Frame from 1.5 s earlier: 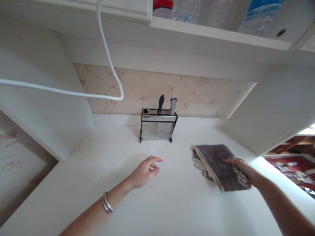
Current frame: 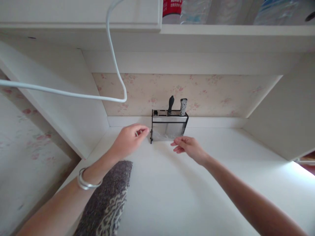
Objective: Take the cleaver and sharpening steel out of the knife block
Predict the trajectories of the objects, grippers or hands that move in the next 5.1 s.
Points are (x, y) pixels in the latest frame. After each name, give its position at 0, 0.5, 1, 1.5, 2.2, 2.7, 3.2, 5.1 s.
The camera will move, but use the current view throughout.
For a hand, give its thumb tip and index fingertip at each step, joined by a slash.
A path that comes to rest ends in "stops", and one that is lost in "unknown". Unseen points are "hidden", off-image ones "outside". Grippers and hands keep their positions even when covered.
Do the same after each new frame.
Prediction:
black-handled sharpening steel: (170, 107) (170, 107) (171, 91) (177, 82) (159, 116) (120, 170) (85, 183) (76, 183)
cleaver with mottled handle: (183, 109) (183, 109) (183, 109) (183, 109) (183, 109) (182, 88) (177, 86) (174, 168)
left hand: (148, 130)/(149, 132) (176, 105)/(172, 105) (177, 75)/(174, 76) (185, 66)/(183, 64) (162, 128)/(163, 124) (114, 194)/(122, 195) (79, 210)/(84, 207) (92, 200)/(98, 190)
right hand: (173, 140)/(174, 144) (179, 111)/(184, 106) (180, 110)/(182, 114) (179, 110)/(182, 113) (178, 108)/(182, 111) (185, 72)/(190, 77) (175, 85)/(181, 81) (179, 175)/(180, 167)

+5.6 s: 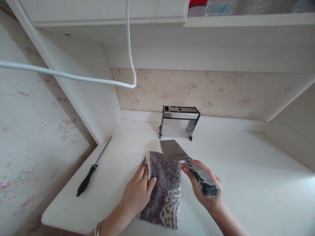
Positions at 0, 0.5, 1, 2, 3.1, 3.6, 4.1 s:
grey-brown patterned towel: (163, 190) (168, 177) stops
black-handled sharpening steel: (94, 166) (96, 167) (98, 168) (100, 174) (105, 164) stops
cleaver with mottled handle: (166, 161) (146, 162) (122, 166) (119, 173) (121, 164) stops
black-framed metal knife block: (179, 123) (179, 123) (179, 123) (179, 123) (171, 118) (140, 115) (138, 115)

